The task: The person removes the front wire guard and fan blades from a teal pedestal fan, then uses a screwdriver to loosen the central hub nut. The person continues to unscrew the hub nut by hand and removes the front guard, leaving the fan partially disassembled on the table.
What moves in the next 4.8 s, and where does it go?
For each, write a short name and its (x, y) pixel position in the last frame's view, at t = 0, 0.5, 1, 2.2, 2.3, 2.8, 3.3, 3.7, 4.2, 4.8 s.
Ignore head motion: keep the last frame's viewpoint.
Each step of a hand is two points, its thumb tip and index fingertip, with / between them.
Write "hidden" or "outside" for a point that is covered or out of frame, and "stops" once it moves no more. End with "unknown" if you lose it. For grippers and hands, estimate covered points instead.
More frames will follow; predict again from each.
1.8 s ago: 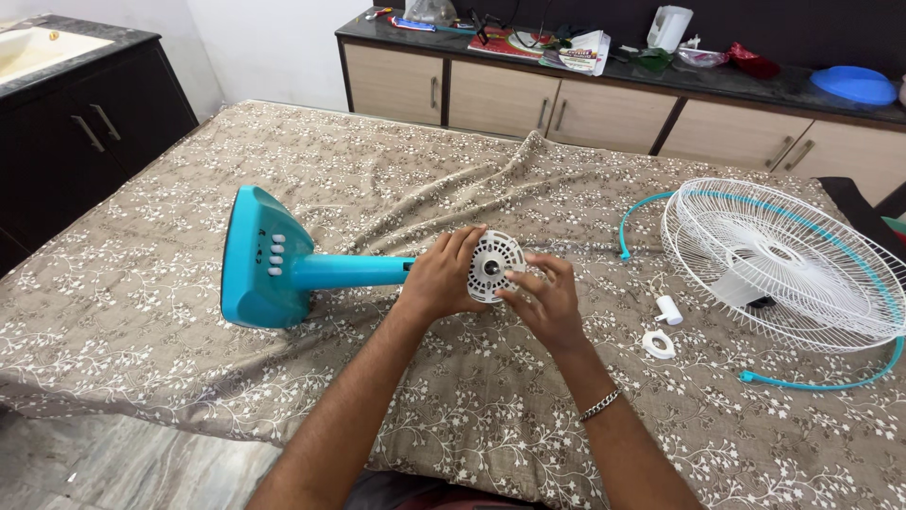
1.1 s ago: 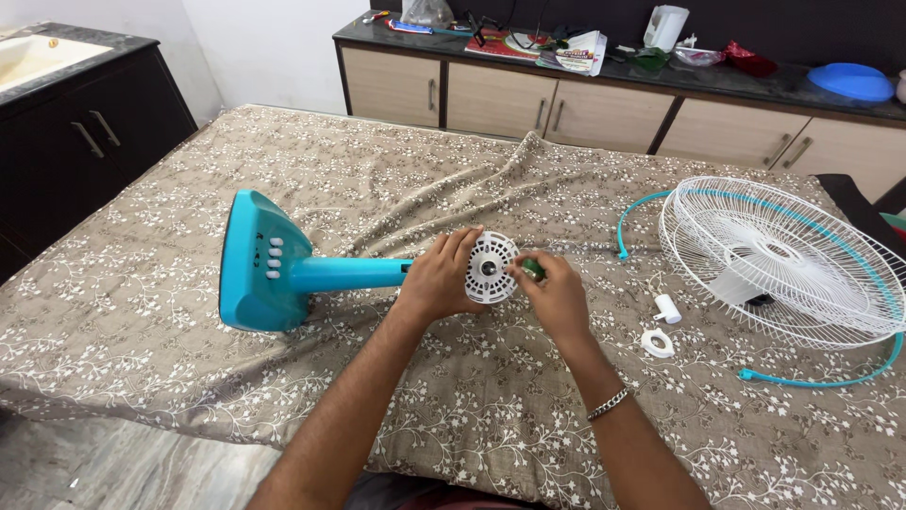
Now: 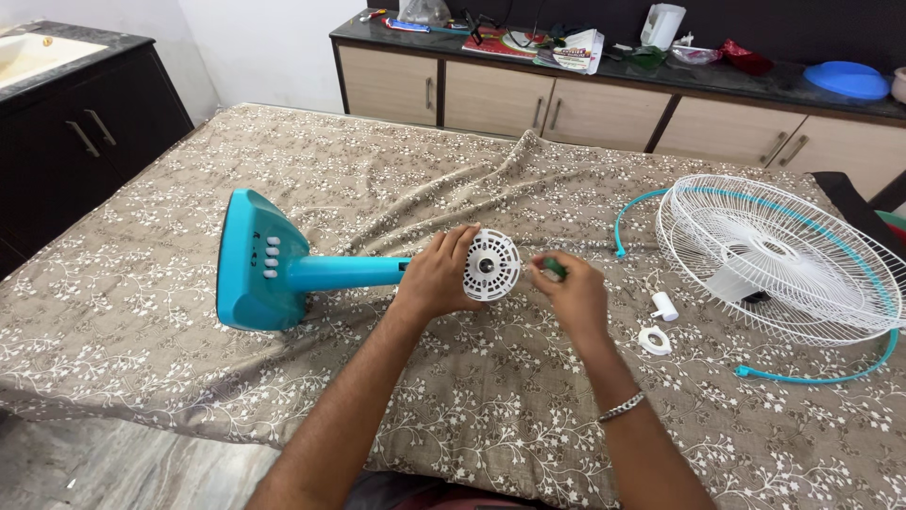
green-handled screwdriver: (551, 266) (643, 293) (617, 266) (521, 284) (517, 286) (502, 285) hidden hidden hidden hidden
right hand: (535, 271)/(536, 266) (628, 305)/(631, 305) (606, 273)/(603, 274) (505, 288)/(511, 276) (503, 289)/(510, 277) (489, 293)/(493, 273) (494, 292)/(483, 269) stops

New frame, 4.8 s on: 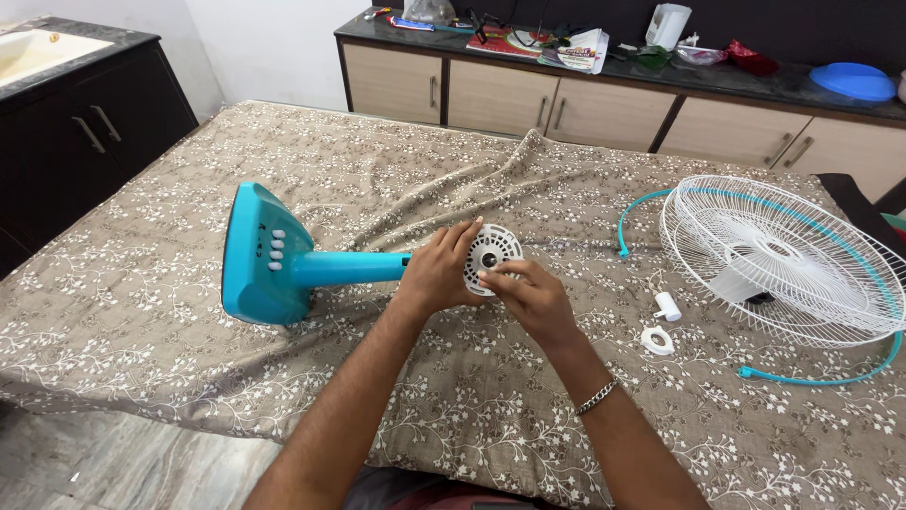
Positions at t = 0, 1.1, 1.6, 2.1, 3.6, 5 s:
green-handled screwdriver: hidden hidden hidden (502, 281) (518, 243) (513, 251)
right hand: (490, 292)/(483, 274) (492, 284)/(484, 266) (493, 285)/(488, 266) (495, 294)/(486, 276) (511, 246)/(512, 232) (500, 255)/(509, 244)

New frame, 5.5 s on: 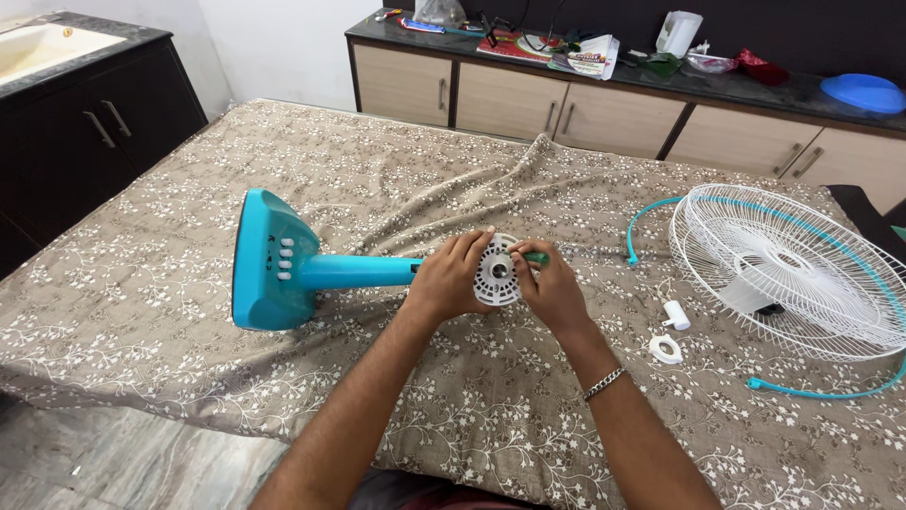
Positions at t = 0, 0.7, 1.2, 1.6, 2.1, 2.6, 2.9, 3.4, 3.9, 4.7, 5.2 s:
green-handled screwdriver: (528, 256) (518, 256) (515, 255) (513, 254) (510, 254) (512, 251) (510, 251) (507, 253) (515, 255) (522, 258) (533, 254)
right hand: (515, 258)/(524, 249) (502, 261)/(513, 232) (499, 266)/(493, 235) (498, 265)/(494, 241) (502, 261)/(500, 232) (505, 261)/(502, 240) (500, 264)/(501, 246) (510, 263)/(506, 243) (507, 262)/(505, 240) (506, 262)/(517, 244) (519, 257)/(533, 247)

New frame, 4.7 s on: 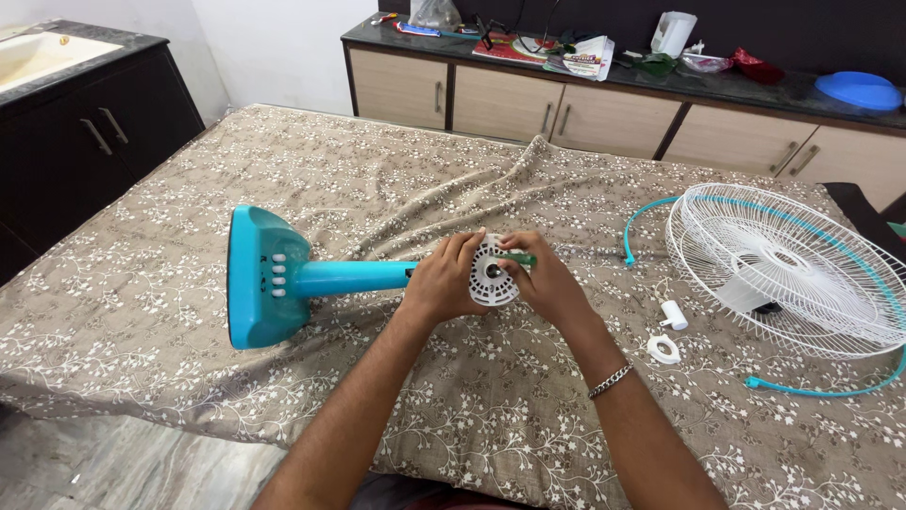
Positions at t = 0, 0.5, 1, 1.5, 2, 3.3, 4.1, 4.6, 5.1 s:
green-handled screwdriver: (518, 258) (529, 254) (526, 255) (524, 257) (515, 251) (503, 250) (508, 247) (510, 243) (512, 240)

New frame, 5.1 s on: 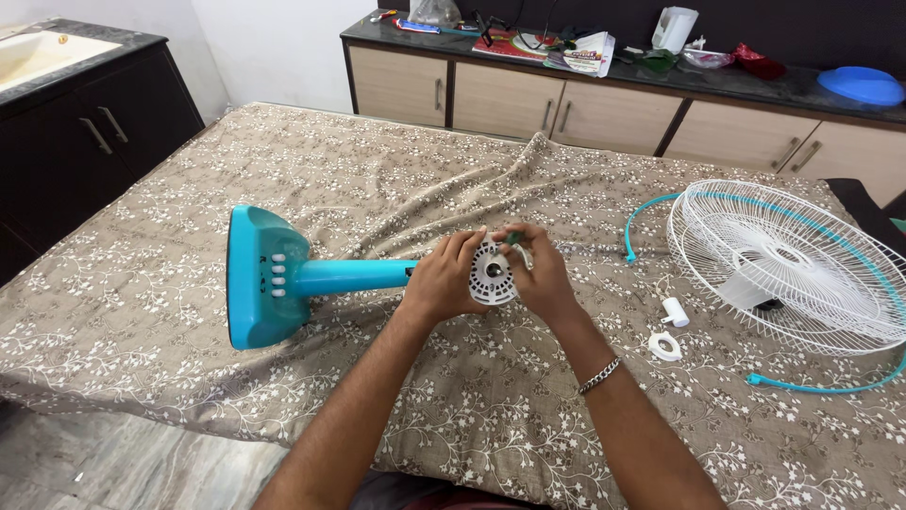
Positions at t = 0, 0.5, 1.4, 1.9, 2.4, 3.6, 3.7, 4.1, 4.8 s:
green-handled screwdriver: (511, 239) (507, 248) (499, 243) (506, 238) (495, 242) (500, 253) (505, 249) (566, 266) (536, 292)
right hand: (505, 248)/(506, 227) (489, 261)/(500, 249) (491, 255)/(497, 246) (490, 247)/(500, 241) (488, 253)/(498, 248) (501, 264)/(489, 250) (500, 261)/(491, 244) (572, 255)/(547, 274) (520, 289)/(521, 284)

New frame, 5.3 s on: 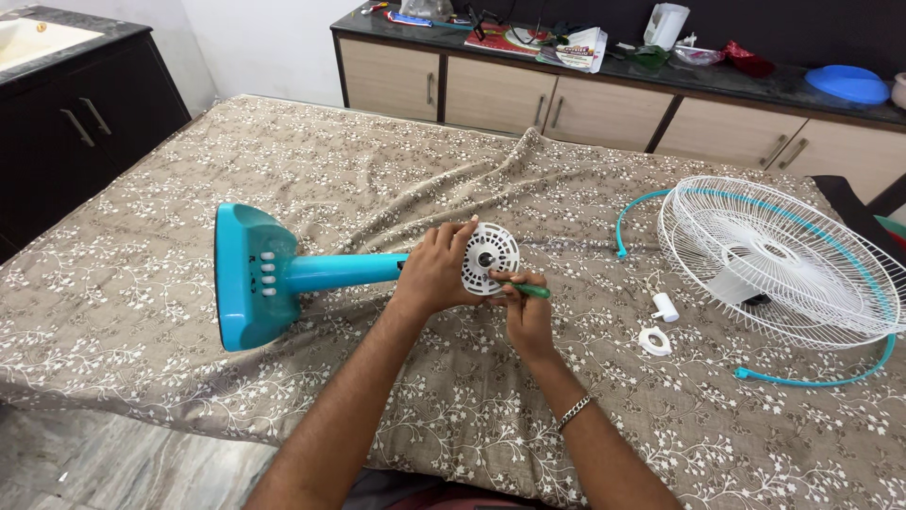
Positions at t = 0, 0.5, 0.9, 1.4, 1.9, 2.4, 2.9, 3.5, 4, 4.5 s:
green-handled screwdriver: (524, 289) (523, 289) (507, 287) (497, 285) hidden hidden hidden hidden (484, 283) (508, 297)
right hand: (508, 286)/(512, 279) (507, 286)/(510, 279) (490, 289)/(508, 267) (478, 287)/(480, 262) (481, 280)/(469, 254) (480, 281)/(476, 257) (485, 288)/(471, 268) (472, 286)/(463, 263) (474, 292)/(471, 270) (515, 312)/(525, 311)

